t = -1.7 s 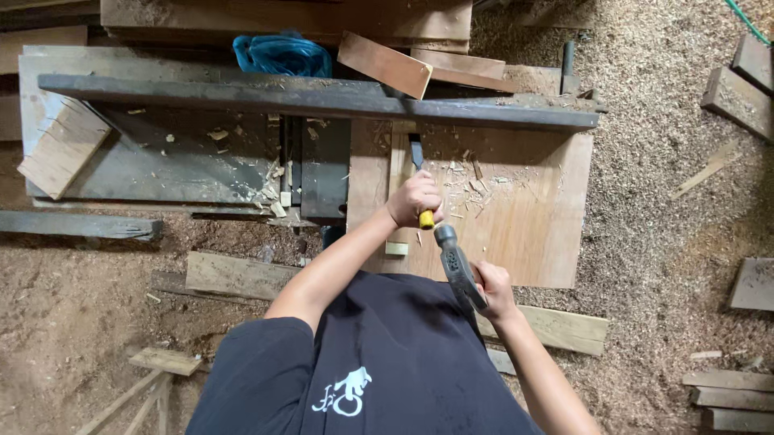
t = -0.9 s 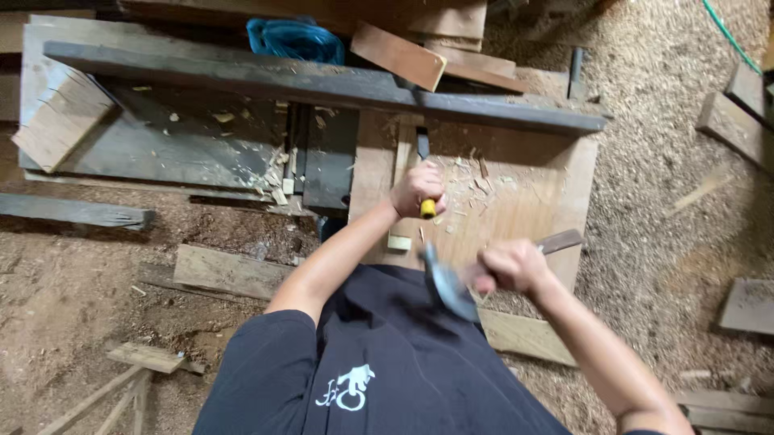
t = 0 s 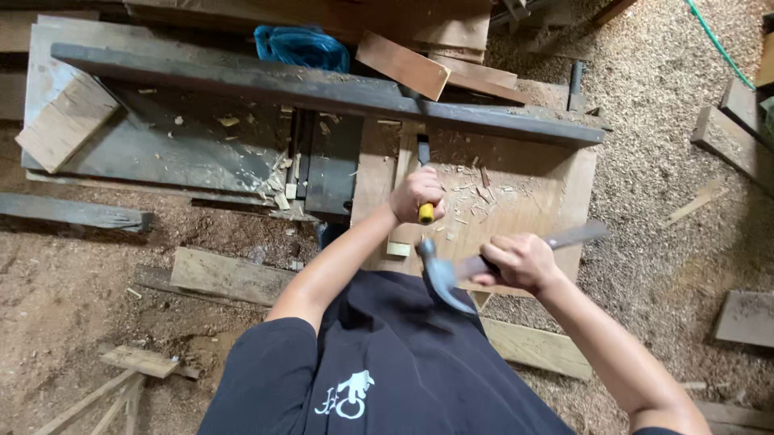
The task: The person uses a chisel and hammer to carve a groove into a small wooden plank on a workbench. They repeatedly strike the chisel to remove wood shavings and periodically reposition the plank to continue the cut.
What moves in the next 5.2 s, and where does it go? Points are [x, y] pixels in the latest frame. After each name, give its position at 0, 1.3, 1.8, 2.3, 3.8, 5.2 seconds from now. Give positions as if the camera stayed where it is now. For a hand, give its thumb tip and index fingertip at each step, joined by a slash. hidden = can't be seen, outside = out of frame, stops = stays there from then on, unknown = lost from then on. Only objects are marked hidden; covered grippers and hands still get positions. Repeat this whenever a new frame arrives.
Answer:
yellow-handled chisel: [426, 210] [432, 187] [431, 183] [424, 194] [396, 202] [408, 197]
claw hammer: [476, 266] [460, 239] [441, 251] [445, 242] [462, 229] [454, 221]
left hand: [440, 200]/[428, 201] [452, 178]/[434, 185] [450, 175]/[433, 183] [440, 192]/[428, 194] [421, 195]/[409, 191] [425, 188]/[419, 186]
right hand: [470, 274]/[491, 251] [459, 246]/[467, 239] [451, 256]/[461, 259] [450, 258]/[470, 257] [474, 246]/[478, 249] [464, 238]/[476, 247]

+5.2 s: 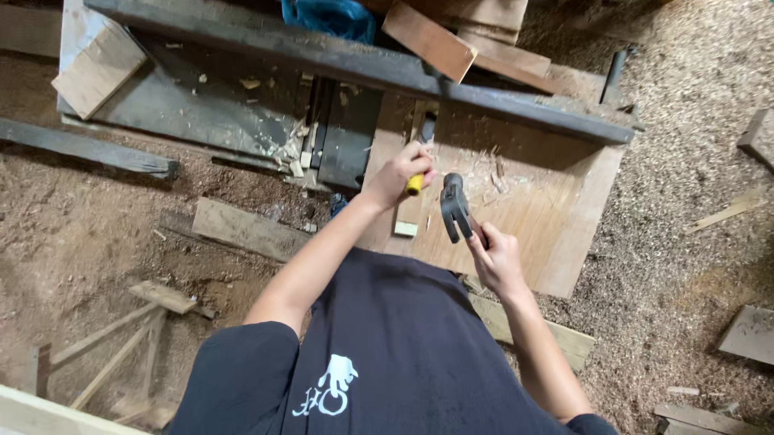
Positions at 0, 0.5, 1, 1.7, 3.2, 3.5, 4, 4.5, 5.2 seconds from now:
yellow-handled chisel: [415, 182] [391, 184] [400, 192] [394, 197] [385, 176] [397, 174] [432, 190] [435, 196] [438, 188]
claw hammer: [460, 211] [472, 210] [465, 205] [468, 194] [451, 188] [458, 185] [474, 205] [484, 208] [488, 233]
small narrow notched wooden plank: [415, 168] [415, 168] [415, 168] [446, 187] [426, 169] stops
left hand: [433, 175]/[427, 172] [418, 172]/[411, 175] [421, 185]/[413, 188] [417, 188]/[410, 188] [411, 167]/[403, 170] [424, 166]/[417, 169] [455, 189]/[449, 182] [456, 192]/[447, 189] [464, 184]/[446, 185]
right hand: [468, 231]/[480, 240] [475, 222]/[472, 245] [469, 212]/[461, 237] [471, 202]/[463, 227] [457, 198]/[452, 223] [463, 195]/[454, 220] [454, 223]/[464, 239] [463, 229]/[471, 245] [474, 251]/[471, 249]

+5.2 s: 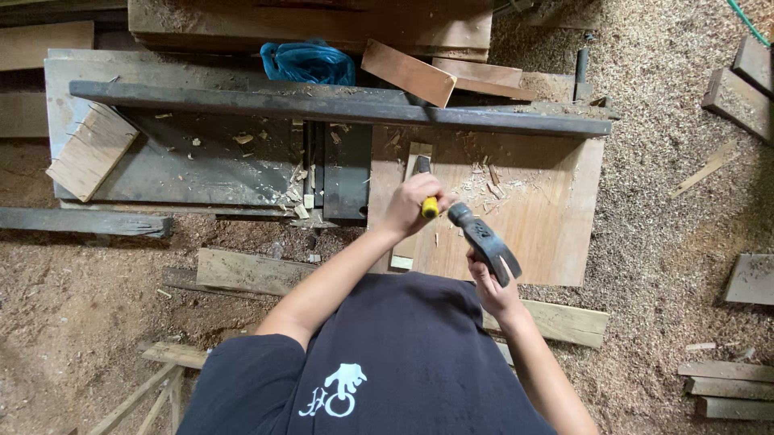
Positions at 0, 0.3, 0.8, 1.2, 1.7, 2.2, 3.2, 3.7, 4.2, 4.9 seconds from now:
yellow-handled chisel: [429, 205] [438, 206] [438, 202] [436, 194] [434, 190] [433, 182] [419, 207] [428, 187] stops
claw hammer: [485, 242] [471, 259] [480, 276] [462, 268] [460, 267] [451, 237] [453, 251] [453, 244] [444, 234] [473, 271]
left hand: [454, 199]/[437, 201] [460, 198]/[441, 203] [457, 189]/[443, 195] [455, 179]/[439, 189] [452, 171]/[436, 183] [452, 171]/[437, 181] [438, 197]/[426, 204] [447, 173]/[434, 183] stops
right hand: [473, 262]/[471, 259] [467, 276]/[470, 274] [473, 277]/[475, 268] [457, 272]/[462, 270] [458, 269]/[463, 271] [457, 259]/[461, 253] [461, 268]/[466, 268] [458, 257]/[462, 256] [456, 253]/[457, 251] [466, 270]/[470, 266]

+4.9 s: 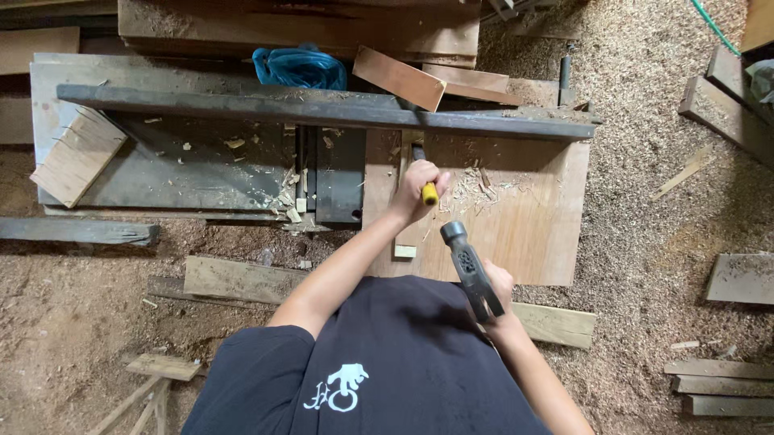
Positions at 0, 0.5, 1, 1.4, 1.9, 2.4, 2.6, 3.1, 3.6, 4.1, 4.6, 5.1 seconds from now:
yellow-handled chisel: [428, 192] [436, 192] [424, 220] [432, 184] [428, 228] [423, 217] [424, 212] [424, 204] [423, 200] [427, 193] [427, 194] [418, 224]
claw hammer: [473, 272] [442, 237] [452, 249] [451, 235] [465, 226] [462, 232] [461, 232] [459, 234] [459, 237] [448, 249] [444, 241] [450, 248]
left hand: [448, 179]/[432, 191] [453, 182]/[438, 190] [442, 205]/[437, 205] [451, 174]/[434, 184] [443, 218]/[437, 219] [436, 206]/[432, 207] [434, 202]/[432, 203] [444, 193]/[437, 196] [445, 186]/[434, 192] [447, 178]/[432, 189] [446, 180]/[432, 192] [435, 208]/[432, 206]
right hand: [466, 271]/[469, 268] [453, 257]/[455, 255] [460, 266]/[462, 263] [457, 253]/[456, 249] [468, 249]/[463, 256] [469, 250]/[467, 258] [468, 250]/[464, 251] [466, 252]/[463, 249] [463, 255]/[463, 263] [454, 264]/[456, 263] [456, 260]/[452, 251] [457, 262]/[459, 260]

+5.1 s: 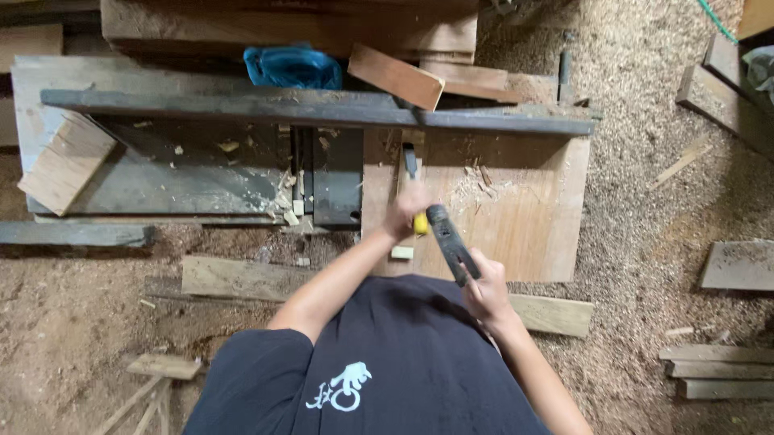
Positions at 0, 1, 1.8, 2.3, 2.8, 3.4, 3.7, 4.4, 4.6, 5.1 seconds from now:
yellow-handled chisel: [420, 221] [427, 229] [440, 213] [441, 209] [444, 208] [445, 194] [438, 202] [436, 215] [433, 236] [449, 218]
claw hammer: [452, 245] [452, 237] [476, 253] [474, 251] [475, 251] [466, 240] [473, 245] [469, 257] [475, 253] [483, 254]
left hand: [437, 205]/[434, 203] [441, 216]/[439, 216] [460, 201]/[451, 204] [462, 196]/[447, 200] [464, 196]/[449, 201] [467, 186]/[452, 193] [462, 189]/[446, 195] [452, 205]/[440, 209] [450, 226]/[441, 224] [469, 208]/[459, 211]
right hand: [459, 260]/[461, 258] [460, 256]/[457, 255] [481, 267]/[478, 270] [481, 266]/[479, 269] [480, 266]/[478, 268] [470, 261]/[470, 256] [473, 262]/[471, 258] [473, 272]/[477, 272] [479, 268]/[481, 269] [487, 270]/[486, 268]

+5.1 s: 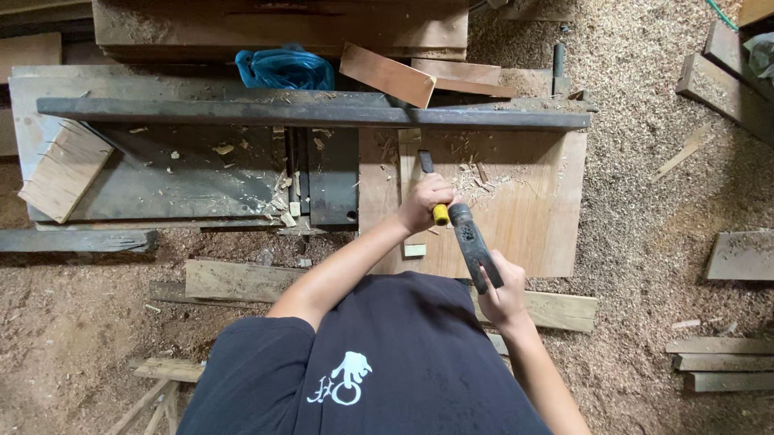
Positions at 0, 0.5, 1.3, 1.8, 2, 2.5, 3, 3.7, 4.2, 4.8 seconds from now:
yellow-handled chisel: [440, 213] [442, 199] [448, 196] [439, 200] [441, 197] [445, 204] [444, 200] [438, 199] [442, 227] [425, 223]
claw hammer: [474, 247] [468, 246] [482, 242] [481, 234] [479, 237] [499, 242] [494, 239] [472, 254] [484, 240] [476, 241]
left hand: [459, 201]/[449, 205] [461, 190]/[451, 194] [463, 186]/[451, 193] [456, 183]/[444, 191] [458, 183]/[444, 190] [462, 188]/[449, 196] [462, 186]/[448, 193] [456, 186]/[443, 194] [454, 221]/[440, 219] [443, 209]/[431, 214]
right hand: [478, 263]/[479, 261] [473, 263]/[477, 266] [484, 259]/[479, 270] [484, 249]/[481, 260] [481, 255]/[480, 263] [496, 258]/[487, 264] [493, 254]/[486, 261] [472, 267]/[471, 266] [483, 255]/[481, 264] [481, 254]/[477, 253]

